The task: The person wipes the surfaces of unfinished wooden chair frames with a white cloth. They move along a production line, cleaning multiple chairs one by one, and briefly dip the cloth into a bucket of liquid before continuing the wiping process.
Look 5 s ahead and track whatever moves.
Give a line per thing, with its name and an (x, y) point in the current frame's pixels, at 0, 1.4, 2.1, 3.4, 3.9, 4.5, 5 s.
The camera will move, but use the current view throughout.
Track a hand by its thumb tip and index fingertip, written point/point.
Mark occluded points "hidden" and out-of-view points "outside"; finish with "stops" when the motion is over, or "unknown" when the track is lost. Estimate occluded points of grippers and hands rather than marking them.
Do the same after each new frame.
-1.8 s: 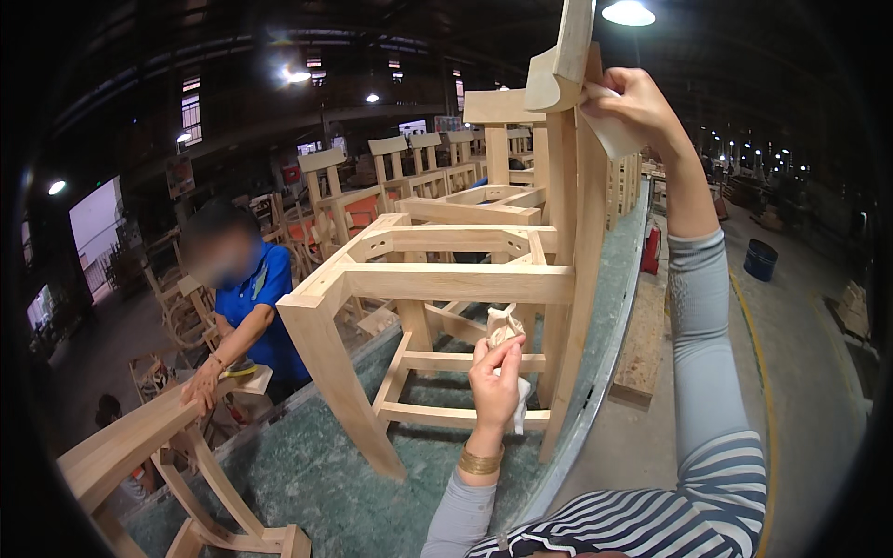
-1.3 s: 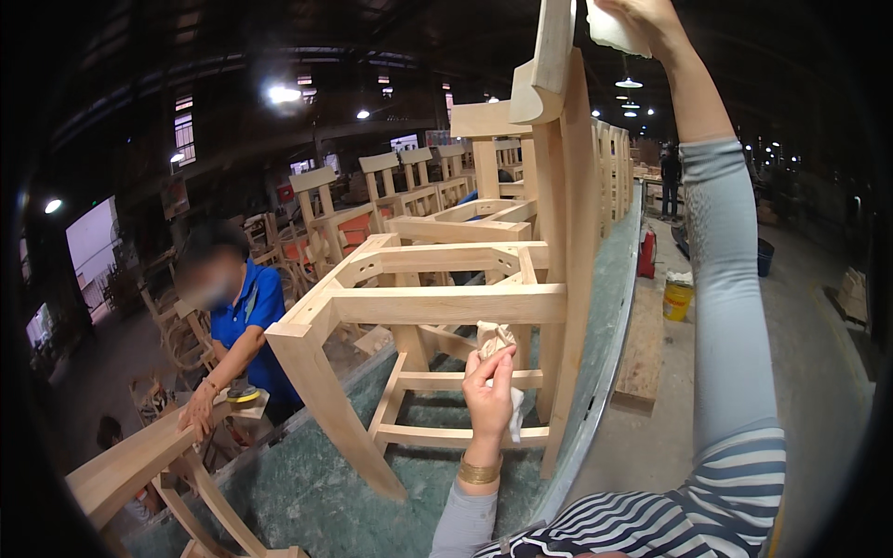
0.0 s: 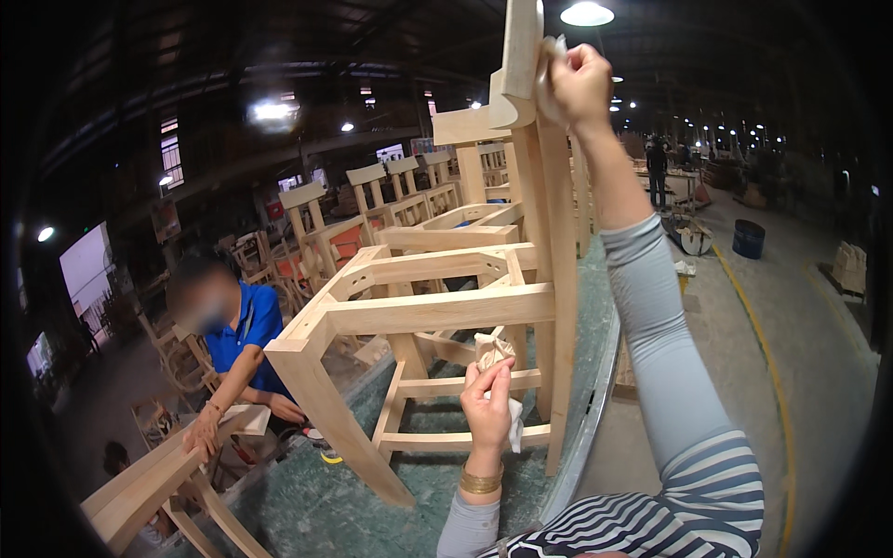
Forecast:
white square wiping cloth: (548, 81) (531, 90) hidden (610, 426) (626, 370) (627, 339) (604, 316)
crumpled beige stained cloth: (493, 349) (519, 339) (485, 354) (575, 405) (605, 364) (602, 327) (599, 304)
small twisted white rag: (515, 424) (542, 414) (527, 421) (598, 446) (625, 392) (633, 356) (606, 318)
left hand: (509, 370)/(513, 360) (533, 355)/(536, 346) (505, 368)/(506, 358) (588, 414)/(585, 411) (616, 369)/(612, 370) (626, 338)/(626, 342) (604, 308)/(606, 312)
right hand: (553, 58)/(560, 63) (523, 108)/(532, 106) (552, 42)/(559, 38) (613, 418)/(609, 420) (627, 364)/(623, 365) (636, 331)/(634, 336) (604, 318)/(600, 322)

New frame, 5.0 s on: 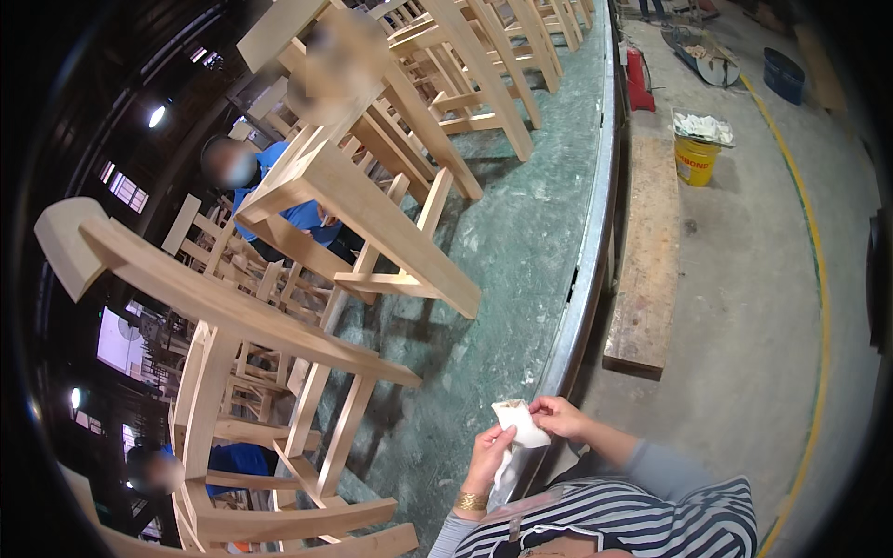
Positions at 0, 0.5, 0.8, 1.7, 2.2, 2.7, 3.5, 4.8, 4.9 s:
white square wiping cloth: (522, 424) (526, 384) (508, 437) outside outside outside outside outside outside
crumpled beige stained cloth: (511, 405) (505, 372) (505, 377) outside outside outside outside outside outside
small twisted white rag: (502, 467) (525, 429) (529, 469) outside outside outside outside outside outside
left hand: (513, 427)/(521, 429) (519, 385)/(523, 379) (506, 440)/(510, 439) outside outside outside outside outside outside
right hand: (527, 418)/(524, 415) (520, 372)/(519, 372) (515, 375)/(516, 369) outside outside outside outside outside outside

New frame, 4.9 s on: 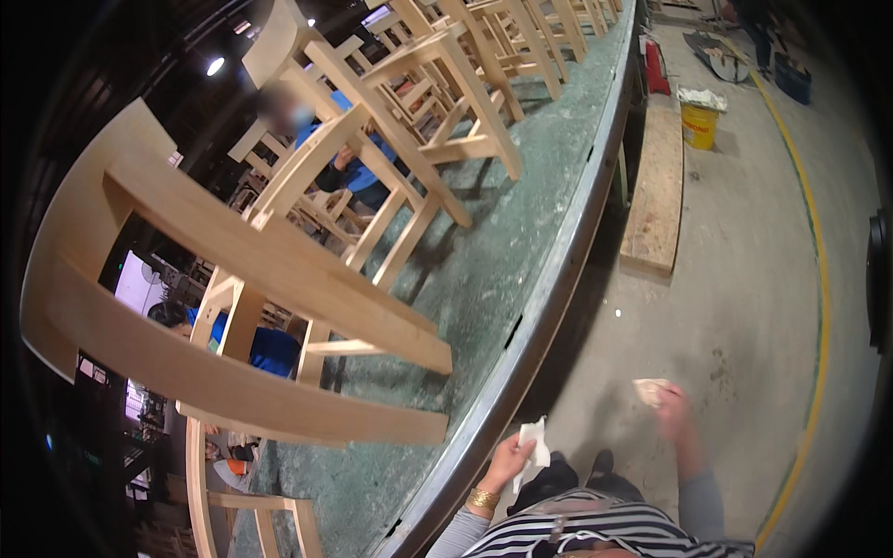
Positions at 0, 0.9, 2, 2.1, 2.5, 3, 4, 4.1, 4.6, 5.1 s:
white square wiping cloth: (532, 437) (558, 195) (572, 179) (573, 180) (565, 172) (595, 189) (694, 403) (690, 414) (618, 493) outside
crumpled beige stained cloth: (650, 391) (664, 176) (586, 97) (585, 96) (586, 97) (594, 137) (589, 332) (583, 342) (520, 458) outside
small twisted white rag: (519, 476) (567, 220) (585, 174) (587, 174) (599, 184) (617, 199) (712, 379) (708, 388) (646, 461) outside
left hand: (534, 441)/(534, 436) (569, 196)/(557, 197) (574, 172)/(574, 184) (575, 172)/(576, 185) (570, 168)/(564, 173) (600, 186)/(595, 190) (692, 399)/(689, 404) (690, 410)/(687, 416) (623, 489)/(619, 491) outside
right hand: (657, 397)/(653, 388) (665, 176)/(664, 177) (585, 96)/(587, 92) (584, 95)/(587, 92) (584, 97)/(587, 95) (594, 138)/(592, 138) (596, 328)/(592, 334) (592, 340)/(587, 344) (522, 456)/(524, 461) outside

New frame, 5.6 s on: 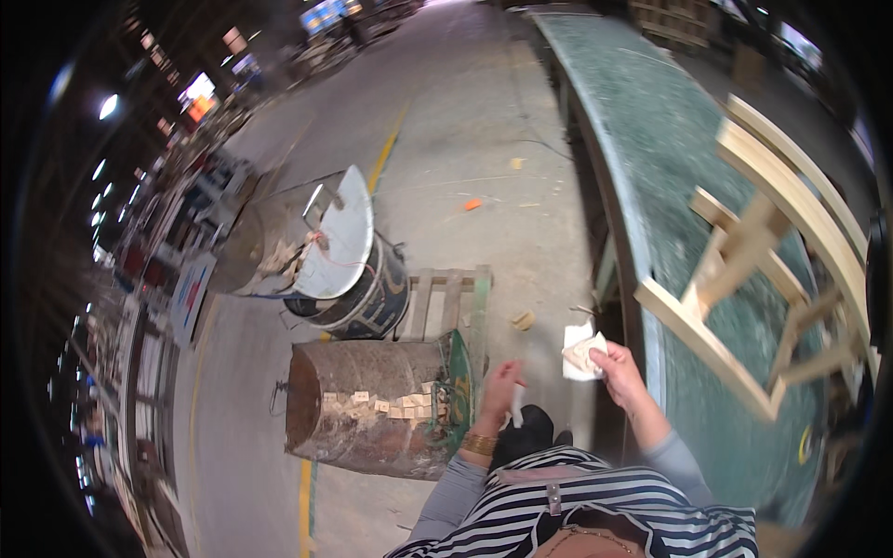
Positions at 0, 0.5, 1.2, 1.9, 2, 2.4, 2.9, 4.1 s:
white square wiping cloth: (576, 349) (533, 159) (434, 66) (447, 33) (440, 30) (453, 10) (454, 18) (530, 3)
crumpled beige stained cloth: (587, 354) (533, 170) (440, 68) (449, 34) (440, 31) (452, 11) hidden hidden
small twisted white rag: (516, 406) (501, 195) (431, 100) hidden hidden hidden hidden hidden
left hand: (518, 366)/(521, 361) (494, 191)/(494, 191) (429, 97)/(426, 98) (451, 34)/(451, 34) (440, 30)/(440, 31) (453, 11)/(452, 11) (455, 18)/(455, 18) (532, 3)/(532, 4)
right hand: (591, 353)/(583, 351) (537, 162)/(541, 156) (442, 66)/(439, 68) (454, 27)/(454, 28) (453, 23)/(453, 24) (470, 21)/(473, 23) (473, 7)/(474, 8) outside

